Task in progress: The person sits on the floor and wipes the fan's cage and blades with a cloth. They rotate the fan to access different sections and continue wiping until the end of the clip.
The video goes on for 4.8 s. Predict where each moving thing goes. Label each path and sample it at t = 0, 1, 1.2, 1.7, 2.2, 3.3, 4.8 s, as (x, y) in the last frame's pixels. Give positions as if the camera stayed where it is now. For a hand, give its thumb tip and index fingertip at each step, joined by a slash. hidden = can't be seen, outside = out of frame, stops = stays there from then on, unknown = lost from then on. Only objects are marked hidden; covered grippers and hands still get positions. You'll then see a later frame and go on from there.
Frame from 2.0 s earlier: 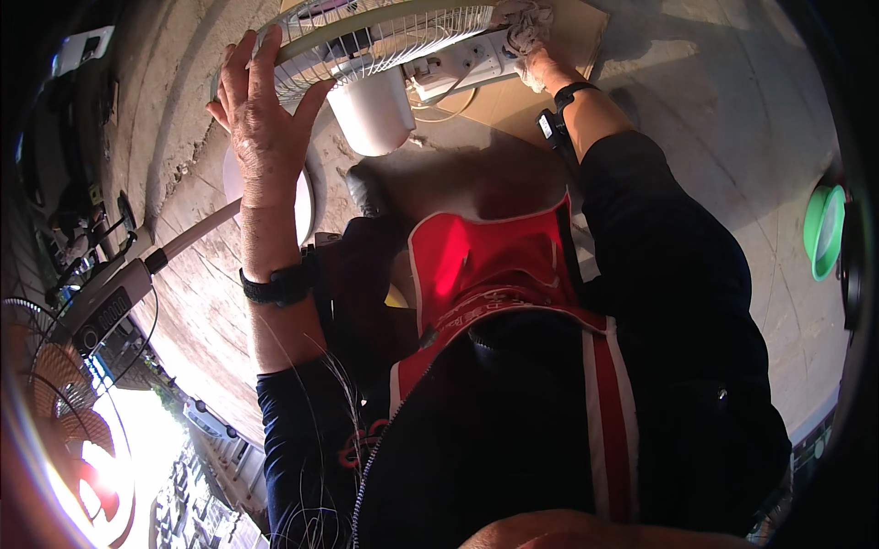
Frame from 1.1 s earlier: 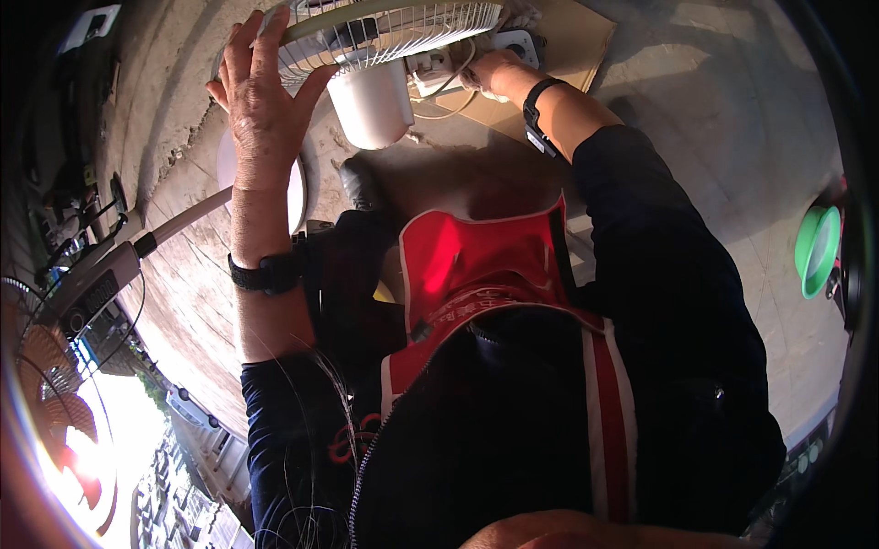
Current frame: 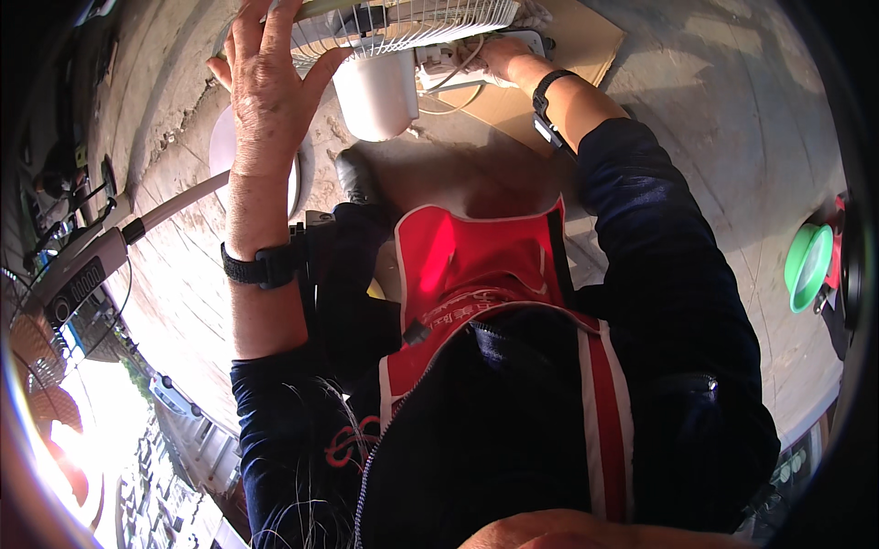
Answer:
white electric fan with wire cage: hidden (388, 45) (381, 51) (359, 67) (350, 69) (345, 80) (354, 62)
beige cleaning cloth: (475, 58) (478, 70) (484, 61) (539, 74) (479, 60) (474, 65) (450, 81)
right hand: (490, 66)/(487, 59) (467, 88)/(462, 65) (487, 94)/(481, 90) (545, 66)/(505, 21) (423, 66)/(438, 47) (407, 71)/(424, 59) (439, 58)/(424, 36)

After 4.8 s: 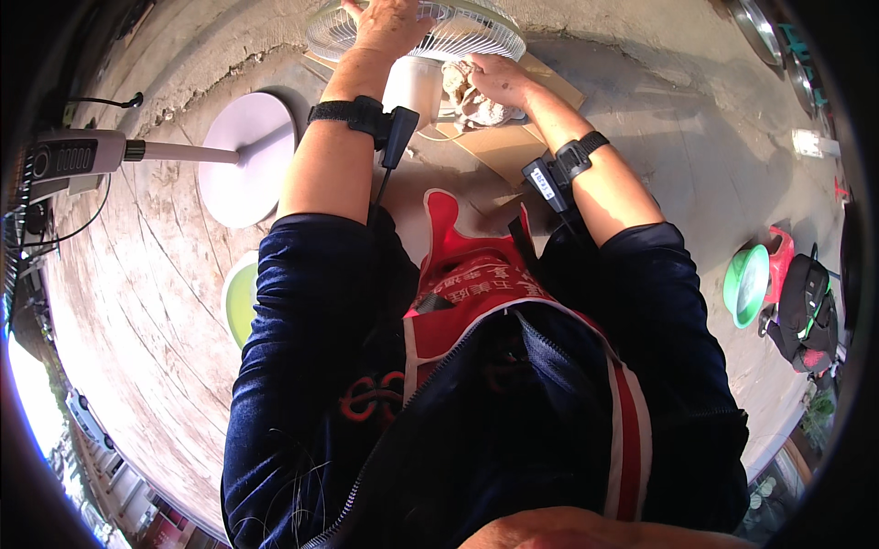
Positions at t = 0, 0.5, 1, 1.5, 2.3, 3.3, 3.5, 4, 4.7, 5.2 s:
white electric fan with wire cage: (423, 55) (409, 79) (403, 70) (401, 72) (400, 57) (436, 53) (425, 50) (414, 59) (421, 53) (425, 54)
beige cleaning cloth: (471, 93) (449, 43) (444, 26) (395, 34) (438, 45) (414, 84) (412, 87) (409, 89) (412, 97) (408, 70)
left hand: (425, 20)/outside (439, 50)/(424, 7) (420, 18)/(415, 7) outside (236, 8)/outside (390, 73)/(369, 56) (368, 81)/(357, 88) (411, 93)/(376, 84) (366, 102)/(369, 101) (426, 73)/(399, 60)
right hand: (471, 74)/(460, 61) (445, 14)/(435, 11) (474, 12)/outside (440, 27)/outside (441, 33)/outside (443, 32)/outside (443, 35)/outside (438, 30)/outside (444, 25)/outside (444, 26)/outside

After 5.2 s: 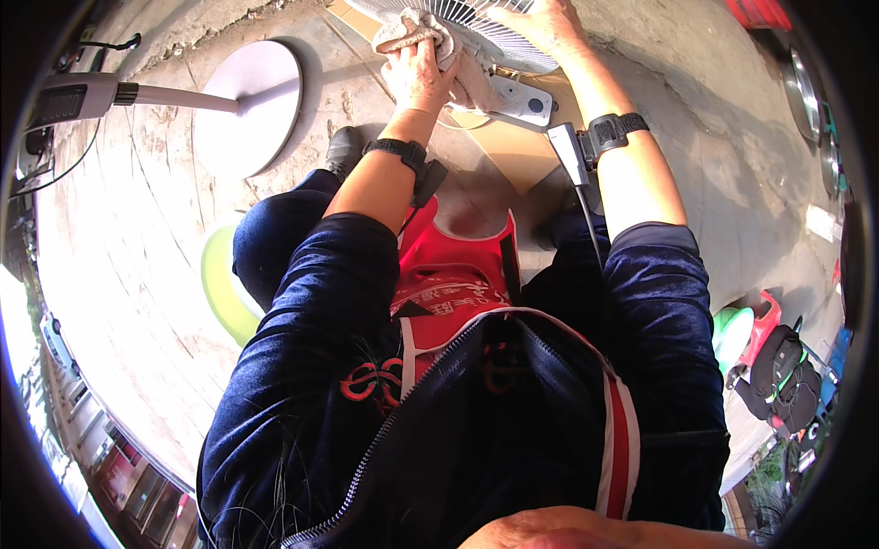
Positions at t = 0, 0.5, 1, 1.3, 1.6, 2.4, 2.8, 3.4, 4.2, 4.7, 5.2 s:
white electric fan with wire cage: (460, 37) (454, 29) (454, 33) (448, 31) (448, 33) (446, 30) (444, 34) (440, 40) (481, 34) (438, 31) (435, 43)
beige cleaning cloth: (437, 49) (439, 55) (450, 73) (438, 77) (426, 70) (440, 67) (430, 78) (416, 93) (442, 43) (442, 74) (529, 98)
left hand: (456, 57)/(429, 36) (423, 26)/(389, 19) (392, 52)/(416, 63) (387, 79)/(418, 84) (387, 68)/(390, 71) (390, 46)/(408, 49) (393, 87)/(422, 81) (396, 97)/(389, 97) (382, 23)/(411, 8) (416, 60)/(400, 76) (532, 68)/(536, 63)
right hand: (490, 11)/outside (490, 11)/outside (492, 16)/outside (487, 13)/outside (487, 15)/outside (497, 15)/outside (502, 16)/outside (506, 26)/outside (496, 25)/outside stops

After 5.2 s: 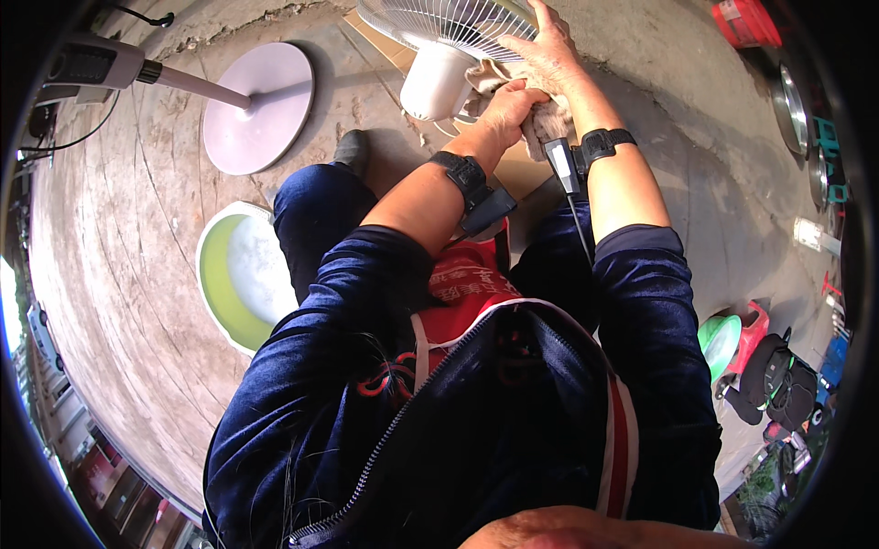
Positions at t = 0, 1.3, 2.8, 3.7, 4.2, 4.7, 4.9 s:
white electric fan with wire cage: (448, 55) (466, 45) (485, 56) (489, 54) (466, 62) (475, 69) (474, 71)
beige cleaning cloth: (529, 110) (471, 98) (458, 77) (455, 69) (422, 57) (430, 62) (433, 64)
flat brown cardboard sheet: (511, 165) (511, 165) (511, 165) (506, 152) (482, 166) stops
left hand: (533, 82)/(537, 79) (455, 60)/(450, 62) (497, 1)/outside outside outside outside outside
right hand: (500, 41)/outside (500, 31)/outside (569, 98)/(575, 100) (523, 189)/(521, 191) (456, 222)/(445, 233) (541, 181)/(552, 182) (528, 196)/(538, 198)

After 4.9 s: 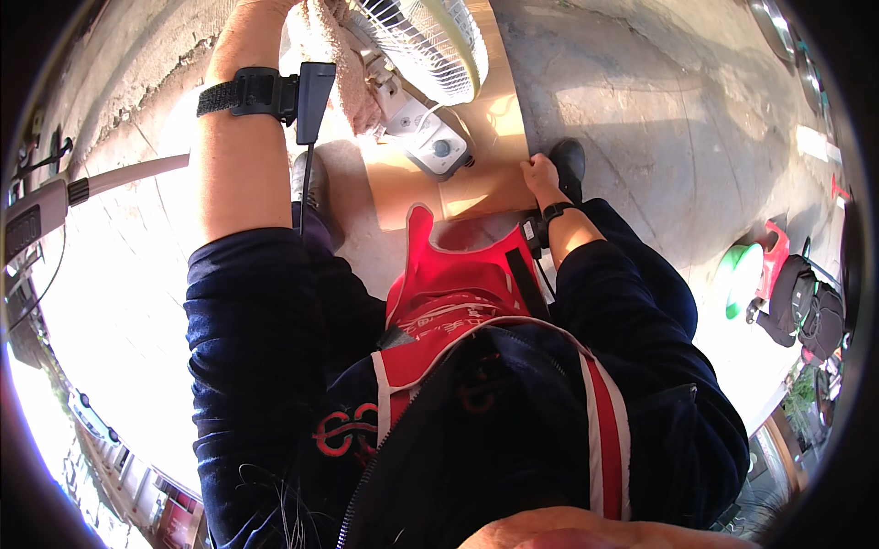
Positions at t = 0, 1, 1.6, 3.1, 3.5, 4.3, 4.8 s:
white electric fan with wire cage: (398, 62) (493, 86) (493, 92) (437, 62) (438, 56) (429, 57) (416, 47)
beige cleaning cloth: (343, 71) hidden hidden (423, 101) (432, 84) (435, 91) (397, 67)
flat brown cardboard sheet: (453, 144) (339, 204) stops
right hand: (514, 165)/(526, 163) (479, 31)/outside (467, 16)/outside (488, 46)/outside (483, 49)/outside (465, 48)/outside (466, 55)/outside

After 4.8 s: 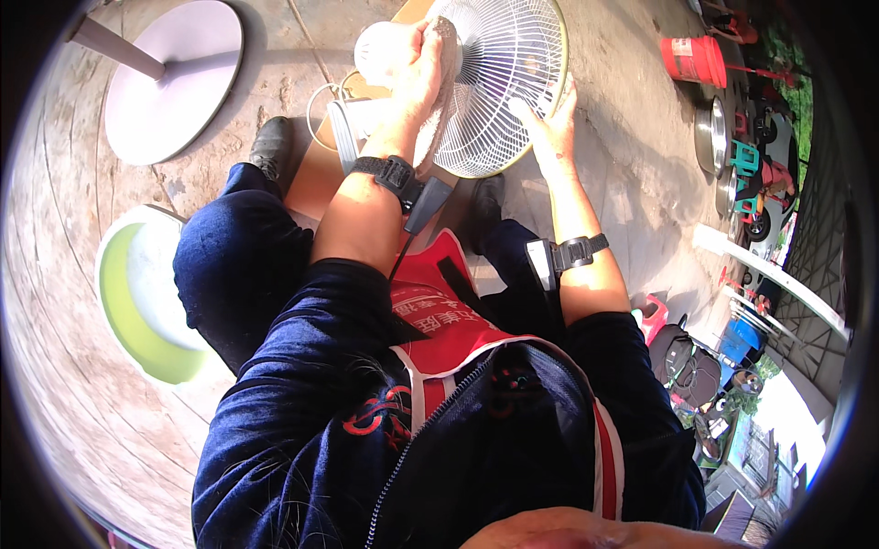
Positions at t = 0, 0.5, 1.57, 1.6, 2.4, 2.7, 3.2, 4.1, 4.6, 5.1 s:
white electric fan with wire cage: (467, 75) (475, 78) (458, 84) (459, 84) (448, 87) (447, 87) (451, 89) (469, 108) (493, 94) (504, 92)
beige cleaning cloth: (439, 82) (461, 80) (403, 128) (404, 128) (408, 140) (411, 138) (420, 140) (397, 188) (416, 169) (432, 170)
left hand: (440, 41)/(434, 25) (460, 66)/(460, 54) (376, 109)/(376, 104) (380, 106)/(383, 102) (416, 142)/(418, 138) (398, 115)/(398, 110) (428, 93)/(427, 85) (461, 117)/(432, 82) (494, 107)/(457, 64) (496, 97)/(459, 57)
right hand: (509, 103)/(562, 75) (511, 105)/(563, 78) (503, 86)/(558, 65) (505, 87)/(558, 65) (502, 81)/(558, 57) (503, 76)/(551, 47) (496, 69)/(546, 49) (478, 100)/(550, 99) (493, 86)/(544, 81) (456, 150)/(481, 137)

